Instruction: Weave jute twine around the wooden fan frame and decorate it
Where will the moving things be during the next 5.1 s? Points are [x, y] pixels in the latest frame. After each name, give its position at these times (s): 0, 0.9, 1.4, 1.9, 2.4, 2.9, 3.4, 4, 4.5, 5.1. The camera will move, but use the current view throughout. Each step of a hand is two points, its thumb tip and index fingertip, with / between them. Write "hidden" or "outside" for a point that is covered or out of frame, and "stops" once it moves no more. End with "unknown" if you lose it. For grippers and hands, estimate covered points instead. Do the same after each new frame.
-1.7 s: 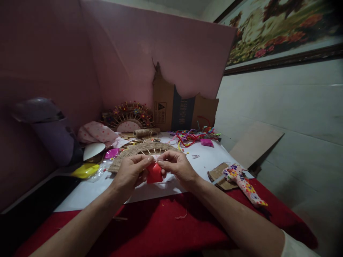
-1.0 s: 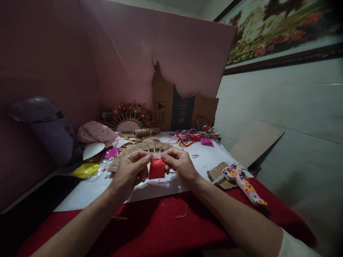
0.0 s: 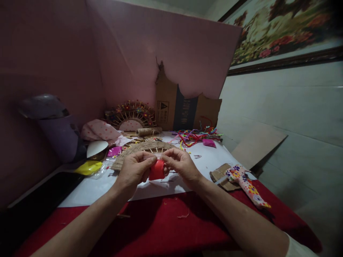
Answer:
left hand: [159, 156]/[156, 161] [161, 160]/[160, 161] [159, 159]/[158, 161] [160, 162]/[158, 161] [161, 162]/[159, 161] [157, 155]/[157, 163] [157, 155]/[156, 159] [160, 159]/[163, 167] [161, 160]/[164, 160] [160, 163]/[165, 159]

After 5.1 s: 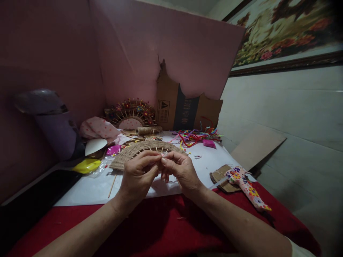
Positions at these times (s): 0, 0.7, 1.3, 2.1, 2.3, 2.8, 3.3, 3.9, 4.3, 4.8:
right hand: [162, 160]/[163, 161] [164, 159]/[164, 160] [163, 159]/[162, 159] [163, 158]/[162, 162] [163, 158]/[162, 163] [163, 158]/[161, 163] [164, 158]/[162, 162] [164, 159]/[163, 163] [166, 159]/[164, 163] [160, 164]/[161, 169]

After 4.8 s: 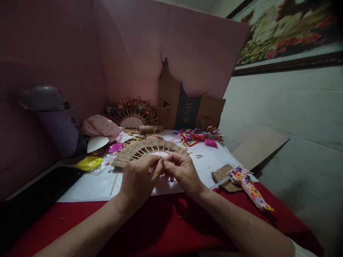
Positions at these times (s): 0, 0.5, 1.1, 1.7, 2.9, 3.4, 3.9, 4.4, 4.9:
red clay in a small clear bag: hidden hidden [165, 166] [164, 173] [160, 163] [127, 129] [122, 133] [119, 135] [119, 135]
left hand: [161, 162]/[164, 160] [163, 162]/[165, 161] [160, 157]/[160, 160] [161, 157]/[157, 164] [166, 156]/[166, 155] [133, 125]/[128, 128] unknown
right hand: [162, 162]/[163, 167] [165, 160]/[165, 165] [168, 154]/[169, 160] [166, 154]/[169, 163] [167, 148]/[168, 160] [184, 140]/[177, 145] [182, 141]/[177, 146] [181, 142]/[176, 147] [179, 143]/[174, 148]

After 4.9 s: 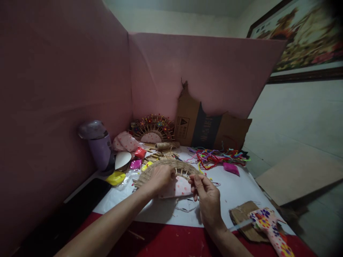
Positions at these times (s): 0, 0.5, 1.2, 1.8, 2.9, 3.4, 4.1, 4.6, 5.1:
magenta clay in a small clear bag: [136, 165] hidden hidden hidden hidden [181, 184] [186, 192] [177, 191] [177, 194]
right hand: [195, 175]/[190, 178] [195, 176]/[190, 178] [194, 175]/[189, 178] [192, 176]/[186, 180] [173, 195]/[172, 202] [185, 183]/[182, 183] [185, 182]/[184, 182] [194, 179]/[189, 182] [186, 190]/[181, 185]

